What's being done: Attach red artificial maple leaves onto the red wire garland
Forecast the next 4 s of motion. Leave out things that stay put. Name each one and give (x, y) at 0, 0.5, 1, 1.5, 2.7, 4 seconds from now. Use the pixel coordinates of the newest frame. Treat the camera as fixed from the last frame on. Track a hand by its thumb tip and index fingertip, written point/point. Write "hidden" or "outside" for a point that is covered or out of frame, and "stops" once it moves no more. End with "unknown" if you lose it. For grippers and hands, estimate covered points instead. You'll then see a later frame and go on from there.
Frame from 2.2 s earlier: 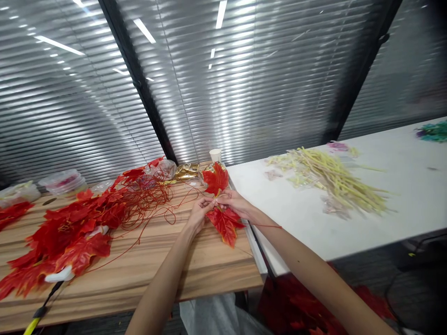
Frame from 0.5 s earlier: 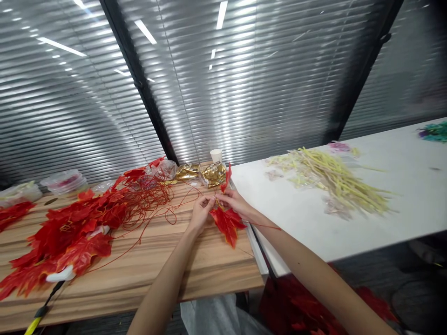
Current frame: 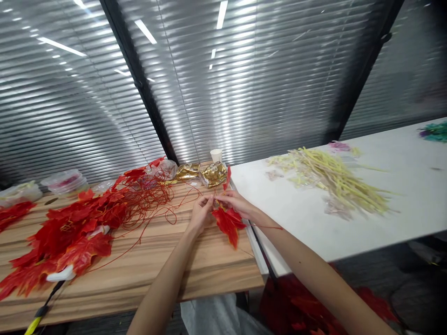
red maple leaf pair: (228, 221) (223, 257) (226, 219) (248, 191) (277, 223) (277, 223)
red-orange maple leaf pair: (86, 251) (86, 251) (86, 251) (86, 251) (86, 251) (102, 256)
thin red garland wire: (213, 196) (199, 213) (201, 192) (210, 182) (206, 201) (201, 209)
left hand: (213, 198)/(215, 200) (190, 190)/(201, 183) (167, 188)/(170, 183) (182, 187)/(187, 183) (210, 199)/(209, 195) (108, 246)/(103, 241)
right hand: (216, 197)/(215, 200) (215, 228)/(216, 230) (223, 200)/(224, 202) (245, 177)/(240, 173) (213, 205)/(207, 205) (209, 212)/(204, 212)

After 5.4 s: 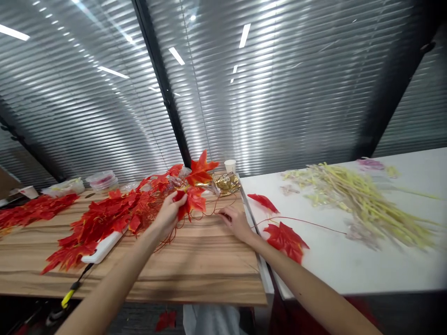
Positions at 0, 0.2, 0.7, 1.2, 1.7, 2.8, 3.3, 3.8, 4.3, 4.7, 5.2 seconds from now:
red-orange maple leaf pair: (193, 197) (213, 201) (214, 215) (217, 219) (219, 223) (219, 224) (224, 222) (225, 223) (225, 224) (223, 225) (221, 224)
thin red garland wire: (215, 213) (223, 207) (223, 202) (223, 205) (222, 208) stops
left hand: (191, 196)/(189, 190) (206, 193)/(208, 193) (218, 206)/(215, 206) (223, 209)/(224, 209) (224, 211)/(224, 209) (224, 212)/(225, 211) (220, 211)/(224, 212) (220, 212)/(222, 211) (221, 213)/(225, 206) (220, 211)/(222, 213) (218, 209)/(220, 212)
right hand: (221, 215)/(218, 216) (225, 210)/(222, 210) (231, 204)/(228, 204) (229, 206)/(226, 206) (227, 208)/(223, 208) (227, 210)/(223, 209) (228, 213)/(222, 209) (233, 219)/(223, 212) (230, 214)/(223, 213) stops

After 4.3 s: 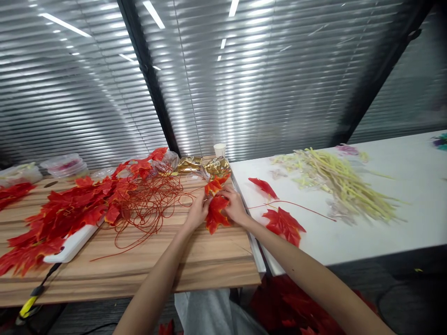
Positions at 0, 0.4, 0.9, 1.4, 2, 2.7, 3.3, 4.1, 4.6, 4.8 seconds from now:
left hand: (210, 199)/(215, 192) (210, 197)/(212, 199) (208, 195)/(210, 198) (209, 195)/(210, 197) (209, 196)/(210, 197) (210, 197)/(212, 198) (209, 197)/(212, 200) (212, 194)/(212, 192) (203, 186)/(214, 188) (195, 184)/(201, 184)

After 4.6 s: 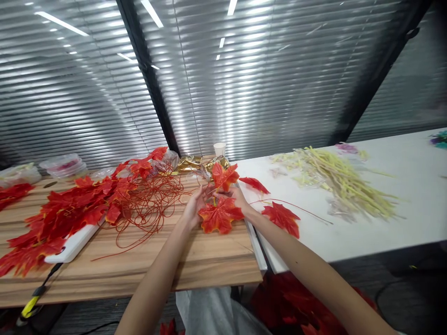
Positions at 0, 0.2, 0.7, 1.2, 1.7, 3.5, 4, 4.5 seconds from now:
red-orange maple leaf pair: (221, 213) (221, 212) (230, 196) (237, 193) (241, 222) (231, 228) stops
orange-centered maple leaf pair: hidden hidden hidden hidden hidden (21, 247) (69, 214) (100, 193)
thin red garland wire: (208, 193) (207, 191) (211, 183) (217, 182) (220, 182) (212, 194) stops
left hand: (204, 185)/(214, 187) (196, 184)/(202, 183) (183, 181)/(188, 181) (190, 182)/(191, 181) (201, 188)/(200, 183) unknown
right hand: (215, 196)/(215, 195) (215, 196)/(215, 195) (233, 179)/(235, 184) (248, 174)/(249, 172) (239, 177)/(236, 170) (217, 195)/(212, 195) stops

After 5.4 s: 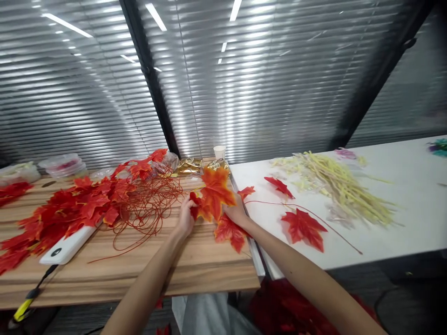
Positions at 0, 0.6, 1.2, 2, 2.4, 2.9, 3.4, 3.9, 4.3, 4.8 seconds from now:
thin red garland wire: (221, 205) (214, 197) (210, 199) stops
left hand: (199, 204)/(196, 201) (207, 198)/(207, 200) unknown

